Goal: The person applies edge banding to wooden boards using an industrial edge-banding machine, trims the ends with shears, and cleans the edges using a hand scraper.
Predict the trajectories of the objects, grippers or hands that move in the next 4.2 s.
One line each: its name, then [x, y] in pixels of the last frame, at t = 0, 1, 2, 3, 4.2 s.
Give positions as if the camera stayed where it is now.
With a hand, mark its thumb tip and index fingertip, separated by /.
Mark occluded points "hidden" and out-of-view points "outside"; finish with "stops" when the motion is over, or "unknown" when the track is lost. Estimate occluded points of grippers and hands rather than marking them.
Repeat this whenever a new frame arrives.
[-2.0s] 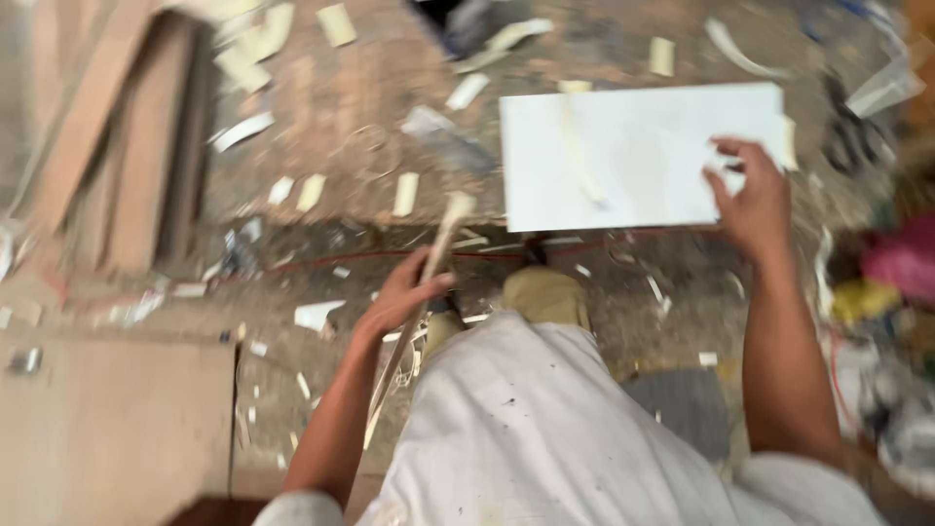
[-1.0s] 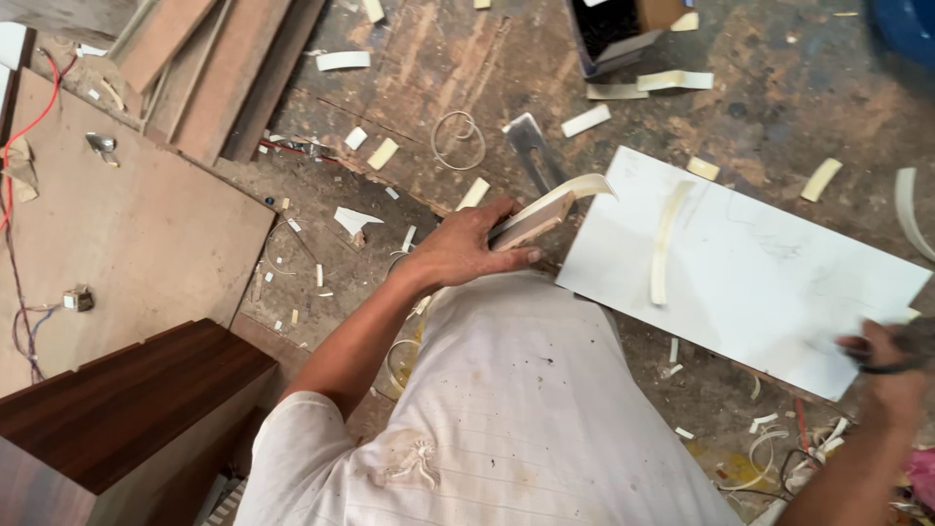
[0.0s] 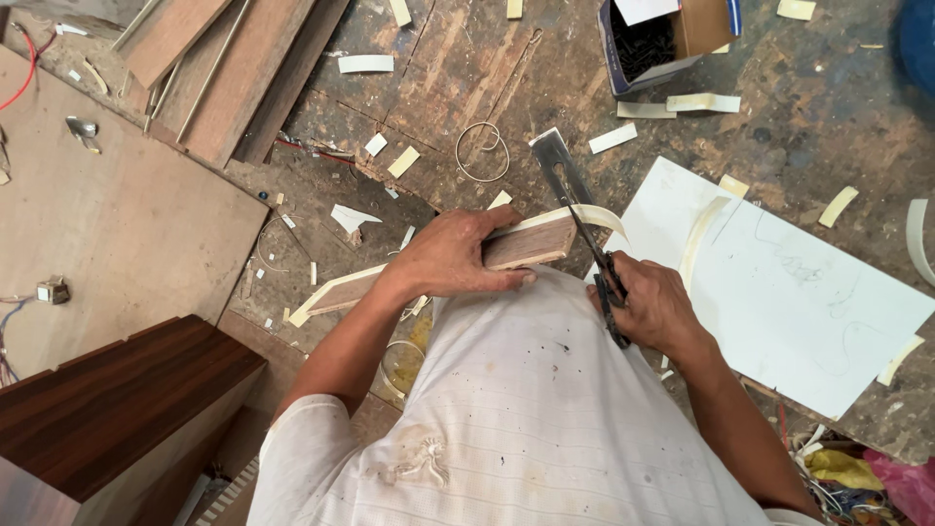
narrow edge-banded wooden board: [489, 250] [487, 258] [490, 259] [437, 122] [457, 161]
black metal shears: [600, 267] [604, 265] [607, 270] [632, 244] [653, 233]
left hand: [523, 286]/[517, 226] [511, 291]/[513, 225] [498, 298]/[505, 228] [251, 121]/[301, 102] [289, 133]/[340, 116]
right hand: [590, 291]/[620, 291] [580, 313]/[617, 289] [604, 295]/[628, 295] [598, 257]/[629, 256] [620, 217]/[637, 236]

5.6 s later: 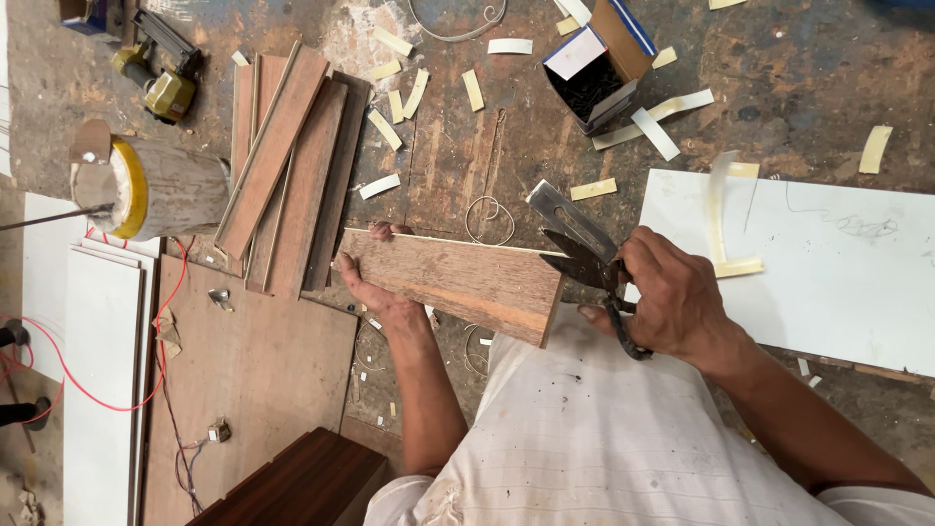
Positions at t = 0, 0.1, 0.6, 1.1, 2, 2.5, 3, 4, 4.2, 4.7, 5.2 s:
narrow edge-banded wooden board: [453, 281] [456, 280] [456, 281] [460, 275] [462, 270] [465, 268] [467, 263] [462, 263] [463, 268] [465, 270] [421, 236]
black metal shears: [606, 281] [610, 281] [610, 283] [613, 282] [612, 281] [609, 275] [611, 270] [620, 274] [612, 274] [614, 274] [708, 176]
left hand: [342, 252]/[368, 233] [342, 252]/[369, 231] [346, 248]/[373, 229] [351, 245]/[376, 226] [362, 245]/[388, 227] [363, 246]/[389, 228] [363, 249]/[389, 231] [358, 251]/[382, 232] [359, 252]/[384, 233] [359, 255]/[387, 236] [346, 229]/[364, 209]
right hand: [579, 302]/[629, 275] [580, 309]/[628, 270] [584, 300]/[632, 275] [586, 316]/[631, 262] [582, 314]/[623, 260] [596, 287]/[626, 267] [589, 287]/[621, 247] [592, 301]/[631, 263] [587, 302]/[627, 271] [596, 278]/[627, 277] [701, 216]/[719, 189]

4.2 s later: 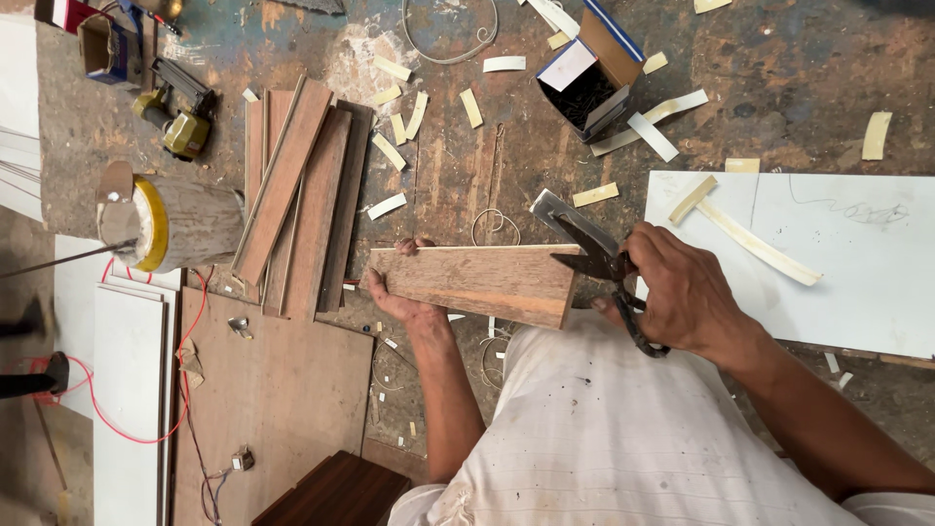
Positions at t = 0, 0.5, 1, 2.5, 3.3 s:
narrow edge-banded wooden board: [472, 279] [474, 282] [430, 251] [499, 240] [508, 248]
black metal shears: [615, 273] [619, 274] [715, 170] [712, 194] [712, 194]
flat steel scraper blade: [568, 221] [568, 221] [568, 221] [569, 352] [563, 346]
left hand: [370, 270]/[393, 250] [371, 273]/[396, 252] [357, 248]/[373, 229] [545, 328]/[561, 273] [548, 330]/[563, 270]
right hand: [595, 304]/[633, 271] [603, 280]/[634, 277] [706, 213]/[722, 185] [570, 348]/[575, 339] [561, 334]/[562, 329]

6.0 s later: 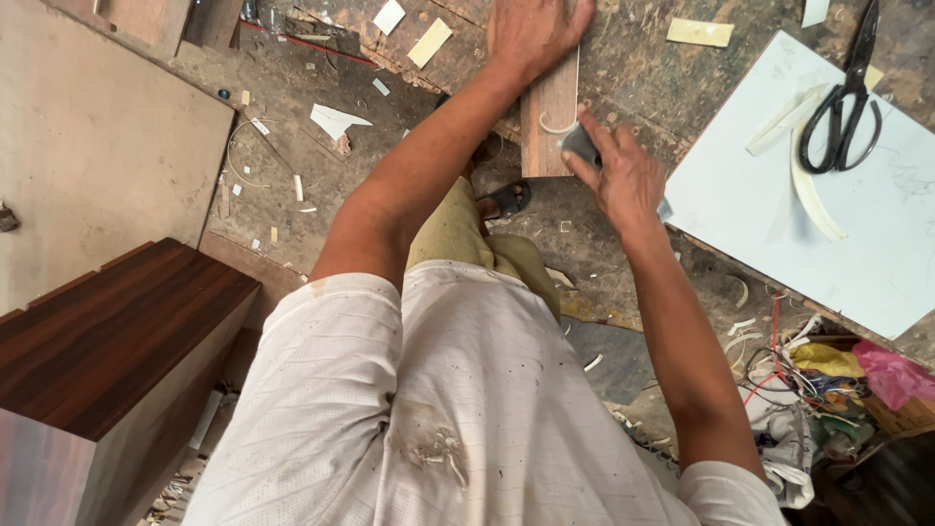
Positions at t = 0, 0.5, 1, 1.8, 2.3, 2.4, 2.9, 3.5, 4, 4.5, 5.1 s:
narrow edge-banded wooden board: hidden [555, 60] [558, 19] [554, 0] outside outside outside outside outside outside outside
flat steel scraper blade: [599, 158] [603, 103] [597, 116] [612, 15] [602, 14] [599, 15] [601, 13] outside outside outside outside
right hand: [566, 160]/[582, 113] [567, 109]/[588, 55] [565, 118]/[587, 67] [573, 23]/outside [571, 14]/outside [569, 22]/outside [569, 17]/outside outside outside outside outside

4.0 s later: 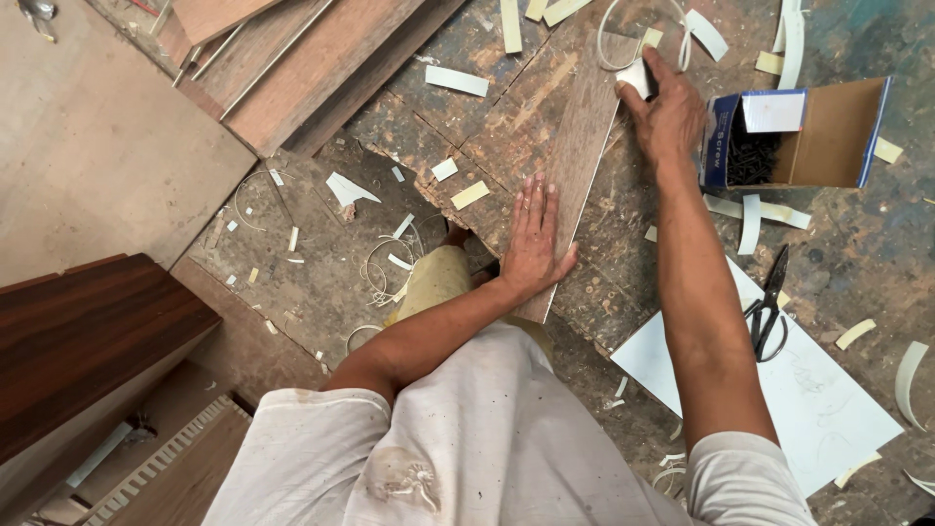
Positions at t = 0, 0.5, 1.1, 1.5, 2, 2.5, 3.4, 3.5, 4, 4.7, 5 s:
narrow edge-banded wooden board: [579, 164] [576, 171] [580, 176] [577, 178] [582, 150] [618, 186] [600, 190] [600, 190] [600, 190] [587, 216] [591, 230]
flat steel scraper blade: [643, 91] [654, 68] [670, 15] [644, 265] [625, 333] [612, 333] [592, 348] [618, 342] [627, 337] [588, 367] [589, 368]
left hand: [575, 246]/[548, 185] [577, 249]/[548, 190] [573, 240]/[549, 177] [575, 251]/[544, 184] [611, 120]/[564, 40] [617, 145]/[620, 152] [513, 263]/[534, 248] [461, 251]/[459, 249] [506, 242]/[508, 217] [606, 224]/[609, 177] [602, 326]/[635, 300]
right hand: [619, 91]/[650, 49] [625, 68]/[661, 28] outside [640, 242]/[640, 227] [623, 311]/[626, 297] [607, 315]/[611, 305] [573, 331]/[584, 311] [605, 324]/[617, 309] [615, 313]/[635, 304] [591, 342]/[596, 340] [592, 347]/[602, 348]

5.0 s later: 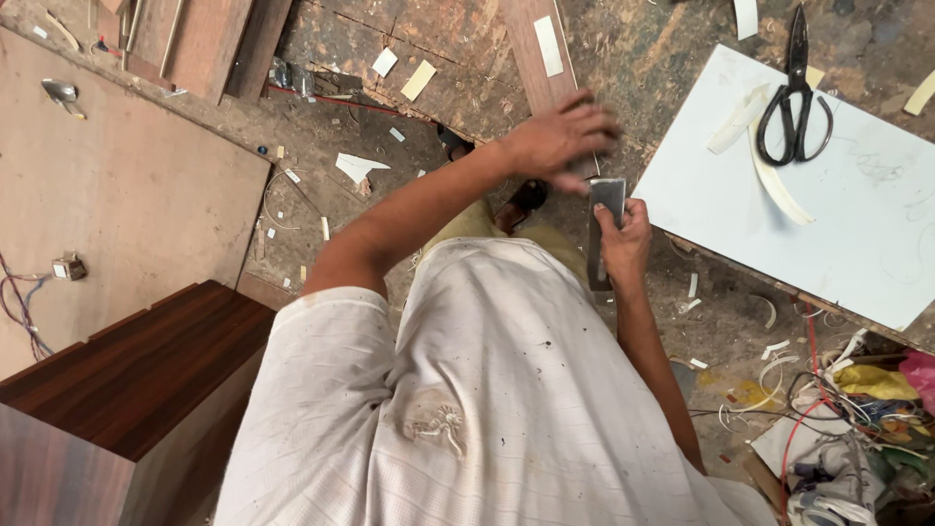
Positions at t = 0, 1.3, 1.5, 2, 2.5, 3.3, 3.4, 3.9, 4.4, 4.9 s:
narrow edge-banded wooden board: [546, 66] [528, 80] [528, 76] [526, 75] [526, 78] [525, 75] [523, 73] [524, 67] stops
flat steel scraper blade: [603, 231] [553, 224] [552, 223] [554, 225] [553, 225] [552, 224] [552, 224] [553, 222] [556, 223] [566, 206]
left hand: [598, 175]/[625, 132] [556, 199]/[585, 107] [560, 193]/[586, 106] [558, 189]/[585, 111] stops
right hand: [599, 207]/[613, 207] [550, 199]/[548, 194] [550, 195]/[547, 194] [549, 193]/[556, 200] [547, 195]/[559, 202] [548, 199]/[547, 199] [548, 202]/[548, 203] [546, 200]/[545, 202] [538, 208]/[564, 195] [544, 210]/[565, 165]

